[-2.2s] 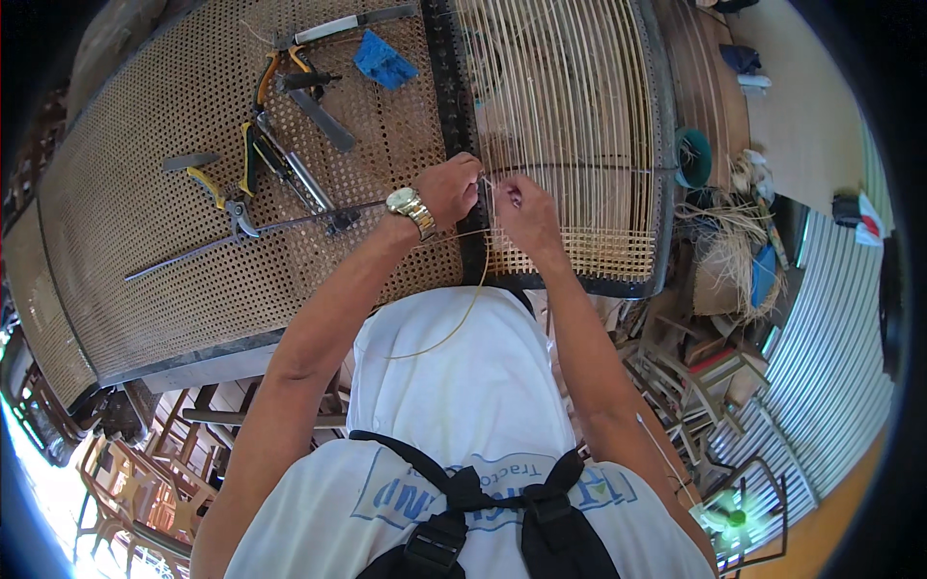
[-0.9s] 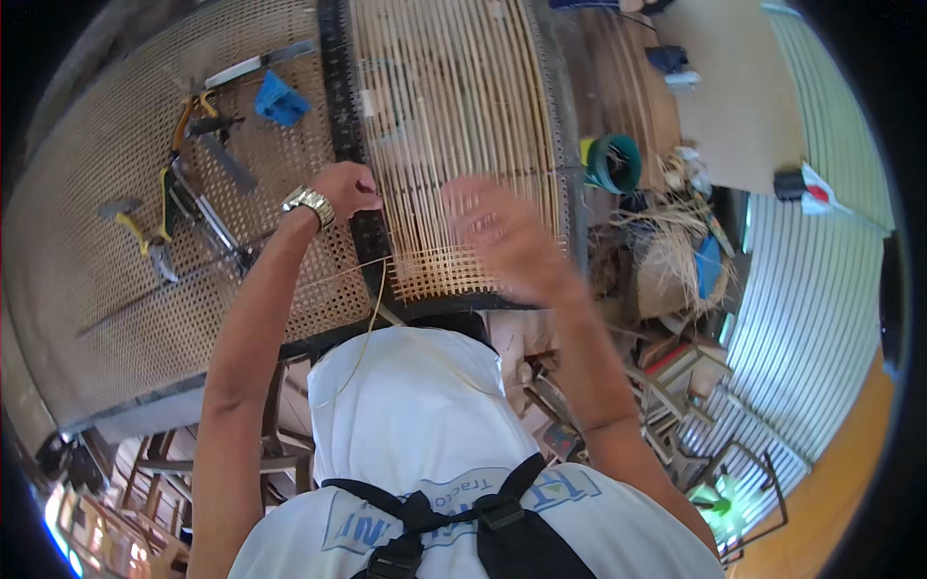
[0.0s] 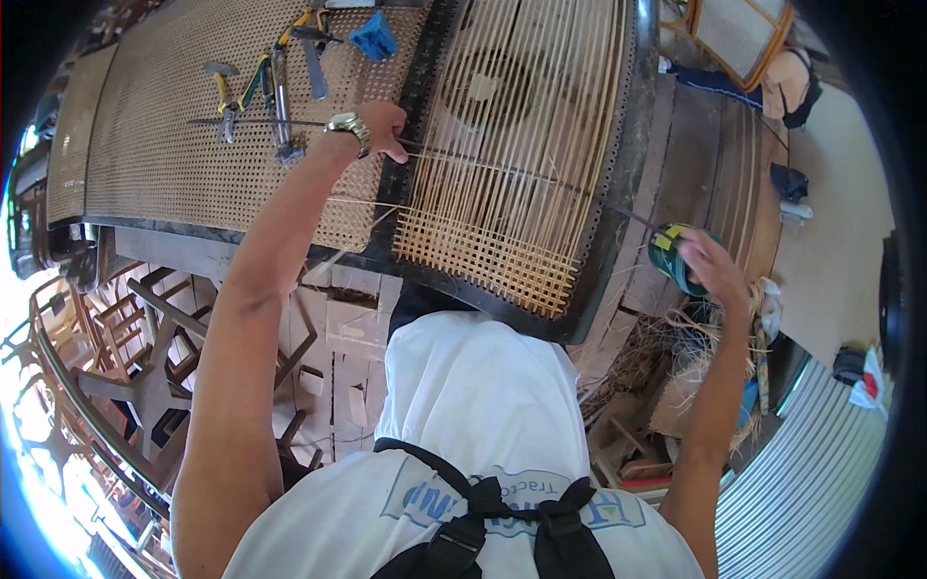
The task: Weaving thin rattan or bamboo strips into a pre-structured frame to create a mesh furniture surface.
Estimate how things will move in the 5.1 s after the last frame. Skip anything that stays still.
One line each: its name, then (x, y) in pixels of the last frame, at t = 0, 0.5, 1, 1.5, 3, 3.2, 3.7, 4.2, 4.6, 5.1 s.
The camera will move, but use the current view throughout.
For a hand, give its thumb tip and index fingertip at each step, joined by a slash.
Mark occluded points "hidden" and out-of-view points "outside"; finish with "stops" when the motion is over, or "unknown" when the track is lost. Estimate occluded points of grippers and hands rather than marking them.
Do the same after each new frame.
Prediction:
long metal weaving rod: (442, 152) (507, 178) (483, 170) (454, 156) (392, 77) (405, 77) stops
thin rattan strip: (371, 217) (411, 155) (482, 172) (485, 172) (483, 170) (475, 168) (475, 164) (472, 189) (461, 185) (474, 188)
left hand: (399, 158)/(387, 135) (402, 153)/(384, 130) (633, 249)/(645, 237) (617, 284)/(622, 281) (221, 39)/(220, 17) (387, 155)/(387, 134) (371, 142)/(372, 142) (272, 164)/(270, 159) (285, 147)/(288, 129) (287, 145)/(282, 134)
right hand: (684, 246)/(681, 239) (700, 298)/(701, 309) (668, 269)/(663, 268) (664, 239)/(663, 237) (649, 167)/(670, 154) (597, 236)/(613, 236) (599, 232)/(609, 246) (722, 312)/(725, 317) (610, 225)/(624, 234) (617, 273)/(629, 288)

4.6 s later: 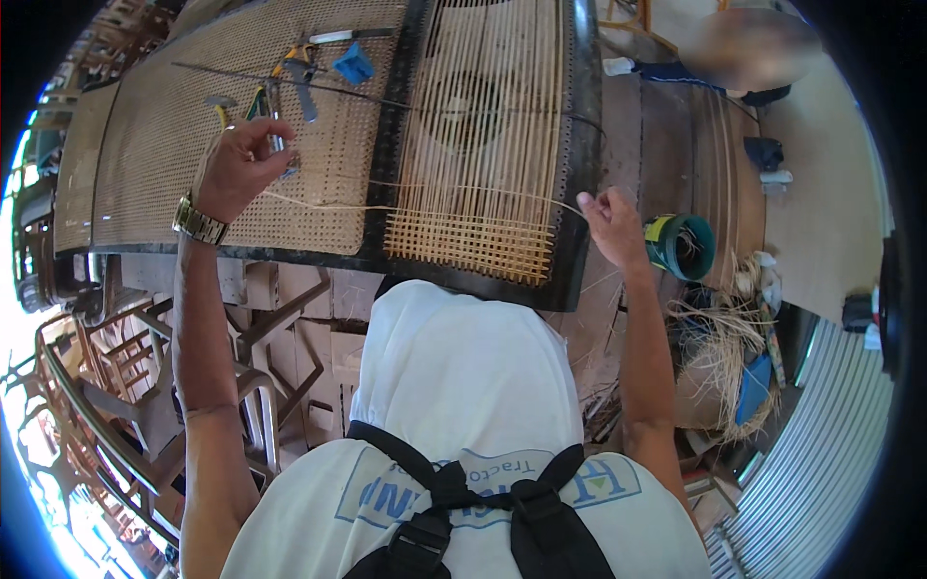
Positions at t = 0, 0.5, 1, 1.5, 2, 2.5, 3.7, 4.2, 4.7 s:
thin rattan strip: (442, 185) (454, 188) (479, 197) (493, 197) (511, 201) (494, 202) (531, 202) (535, 205) (536, 207)
left hand: (285, 149)/(287, 134) (285, 155)/(280, 146) (360, 176)/(349, 179) (375, 159)/(377, 175) (384, 218)/(388, 192) (393, 211)/(388, 209) (399, 199)/(399, 195) (402, 188)/(400, 196) (396, 191)/(394, 194)
right hand: (581, 198)/(598, 208) (597, 242)/(612, 258) (640, 247)/(649, 242) (650, 229)/(657, 242) (651, 244)/(652, 252) (579, 210)/(589, 218) (635, 241)/(645, 255) (636, 231)/(645, 245) (629, 234)/(641, 248)

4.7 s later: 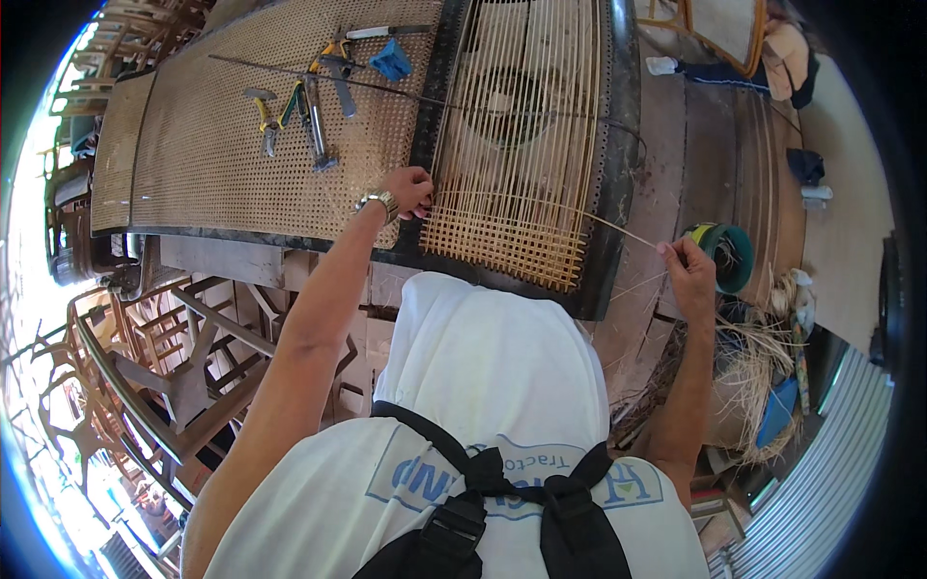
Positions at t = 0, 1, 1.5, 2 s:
left hand: (433, 188)/(430, 191) (556, 195)/(556, 188) (568, 203)/(567, 200) (570, 188)/(564, 188)
right hand: (661, 245)/(673, 260) (657, 255)/(667, 260) (605, 231)/(609, 234) (602, 229)/(605, 233)

